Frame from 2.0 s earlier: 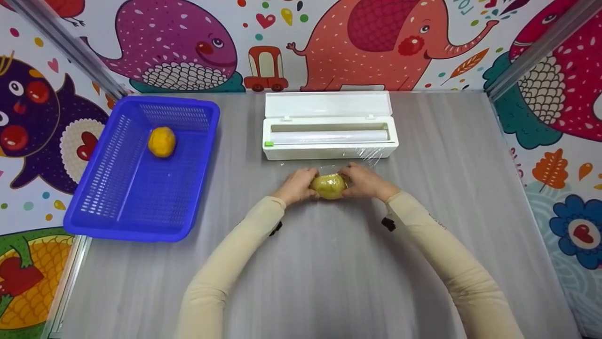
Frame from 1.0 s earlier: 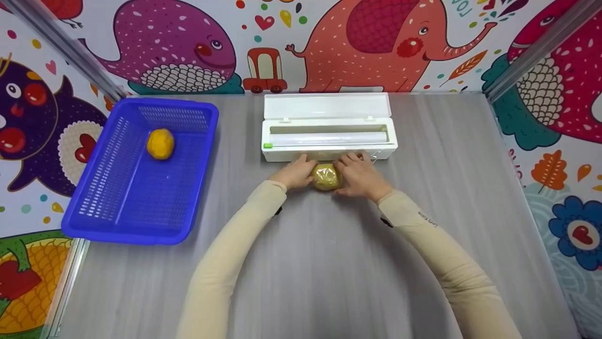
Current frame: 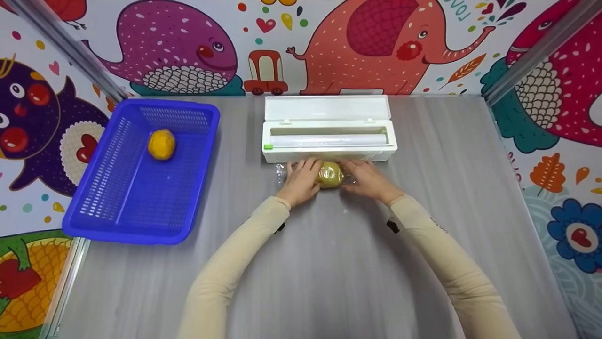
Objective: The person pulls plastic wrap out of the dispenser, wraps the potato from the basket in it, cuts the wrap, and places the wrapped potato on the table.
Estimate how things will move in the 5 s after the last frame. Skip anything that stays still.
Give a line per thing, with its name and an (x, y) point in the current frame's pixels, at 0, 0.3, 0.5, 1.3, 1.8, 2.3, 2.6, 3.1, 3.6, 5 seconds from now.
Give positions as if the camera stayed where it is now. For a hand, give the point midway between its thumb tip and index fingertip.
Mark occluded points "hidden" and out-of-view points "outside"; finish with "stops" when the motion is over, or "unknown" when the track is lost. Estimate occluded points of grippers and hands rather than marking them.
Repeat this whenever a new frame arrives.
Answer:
clear plastic wrap sheet: (326, 172) (324, 173) (311, 174) (311, 174) (311, 174) (311, 174) (311, 174) (311, 174) (311, 174) (325, 159)
green slide cutter: (268, 147) (268, 147) (268, 147) (268, 147) (267, 145) hidden hidden hidden hidden (391, 143)
left hand: (320, 178) (316, 177) (303, 173) (272, 150) stops
right hand: (340, 177) (343, 180) (342, 179) (301, 161) (271, 155) (308, 149) (367, 149) (387, 149) (386, 148) (351, 151)

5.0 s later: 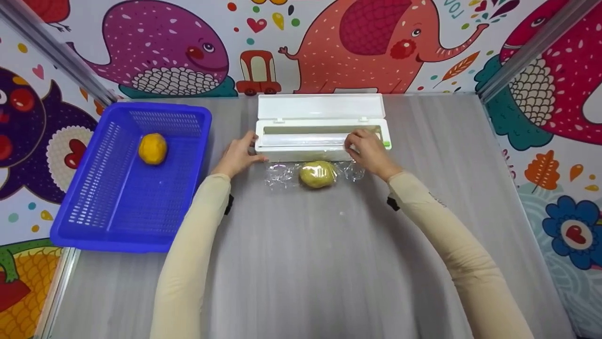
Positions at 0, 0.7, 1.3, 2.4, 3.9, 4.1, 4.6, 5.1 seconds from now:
left hand: (263, 153) (280, 155) (305, 162) (306, 174) (301, 180) (300, 180) (296, 174) (294, 172)
right hand: (346, 152) (346, 150) (342, 158) (335, 179) (338, 178) (339, 179) (336, 176) (343, 168)

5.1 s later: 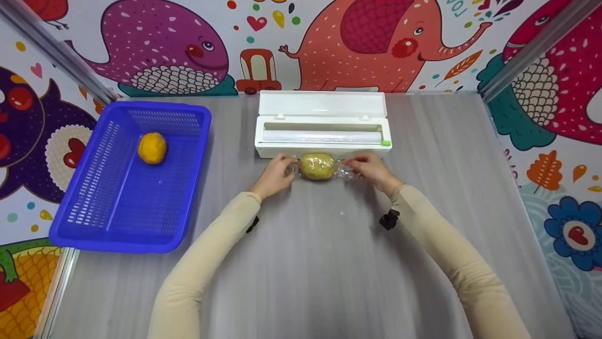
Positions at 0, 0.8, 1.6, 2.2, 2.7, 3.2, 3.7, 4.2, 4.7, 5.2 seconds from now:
yellow-green potato: (317, 167) (316, 167) (324, 174) (326, 175) (326, 178) (327, 178) (327, 178) (327, 179) (326, 177) (324, 173)
clear plastic wrap sheet: (318, 167) (316, 167) (324, 174) (328, 176) (328, 180) (329, 180) (329, 180) (329, 180) (328, 177) (324, 173)
left hand: (294, 172) (311, 167) (325, 172) (329, 175) (330, 178) (330, 181) (332, 179) (332, 179) (330, 177) (328, 188)
right hand: (344, 168) (326, 170) (338, 178) (341, 189) (343, 192) (342, 190) (343, 192) (341, 190) (338, 184) (336, 181)

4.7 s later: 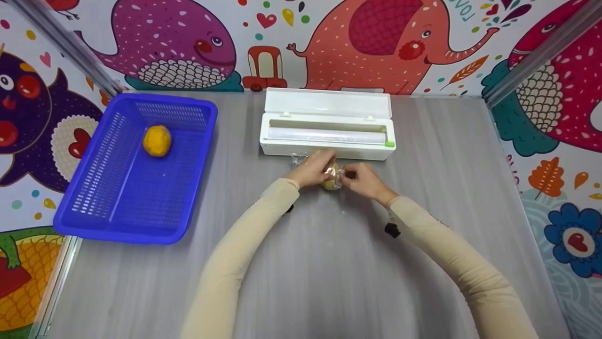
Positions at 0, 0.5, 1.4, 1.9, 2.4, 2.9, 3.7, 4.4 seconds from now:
left hand: (333, 176) (331, 187) (335, 183) (338, 177) (328, 165) (325, 173) (314, 186) (315, 188)
right hand: (341, 183) (339, 179) (340, 170) (342, 170) (346, 165) (338, 173) stops

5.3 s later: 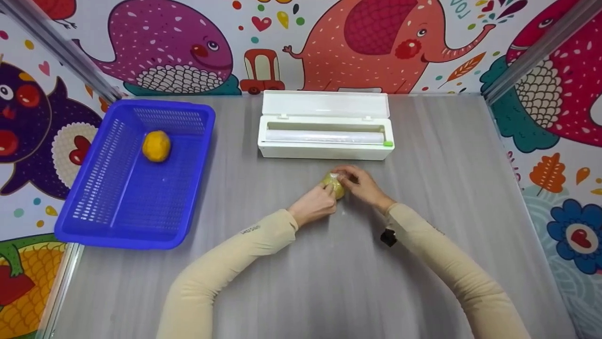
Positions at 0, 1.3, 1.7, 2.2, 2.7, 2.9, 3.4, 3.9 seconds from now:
yellow-green potato: (333, 186) (335, 196) (333, 199) (336, 197) (335, 200) (336, 199) (336, 192) (333, 191)
clear plastic wrap sheet: (333, 186) (335, 196) (333, 199) (336, 197) (335, 200) (336, 199) (335, 191) (333, 191)
right hand: (336, 178) (333, 187) (334, 190) (334, 193) (332, 193) (332, 191) (337, 183) (331, 182)

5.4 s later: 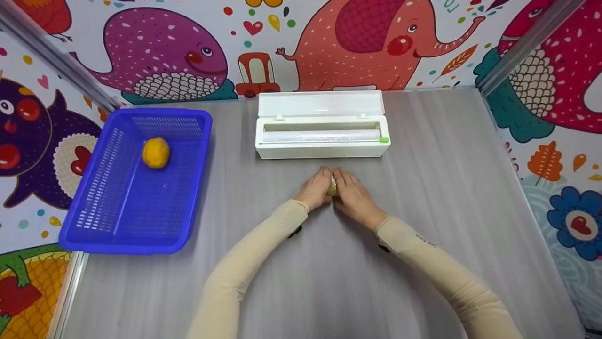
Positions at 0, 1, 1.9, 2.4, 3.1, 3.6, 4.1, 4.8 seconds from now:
yellow-green potato: (332, 186) (325, 182) (325, 195) (323, 194) (322, 200) (319, 200) (325, 200) (326, 199)
clear plastic wrap sheet: (332, 186) (325, 182) (325, 195) (323, 194) (322, 200) (319, 200) (325, 200) (326, 199)
left hand: (329, 187) (323, 182) (323, 199) (320, 200) (322, 198) (319, 206) (319, 208) (320, 200)
right hand: (335, 188) (330, 184) (322, 201) (321, 198) (325, 199) (316, 204) (327, 204) (327, 205)

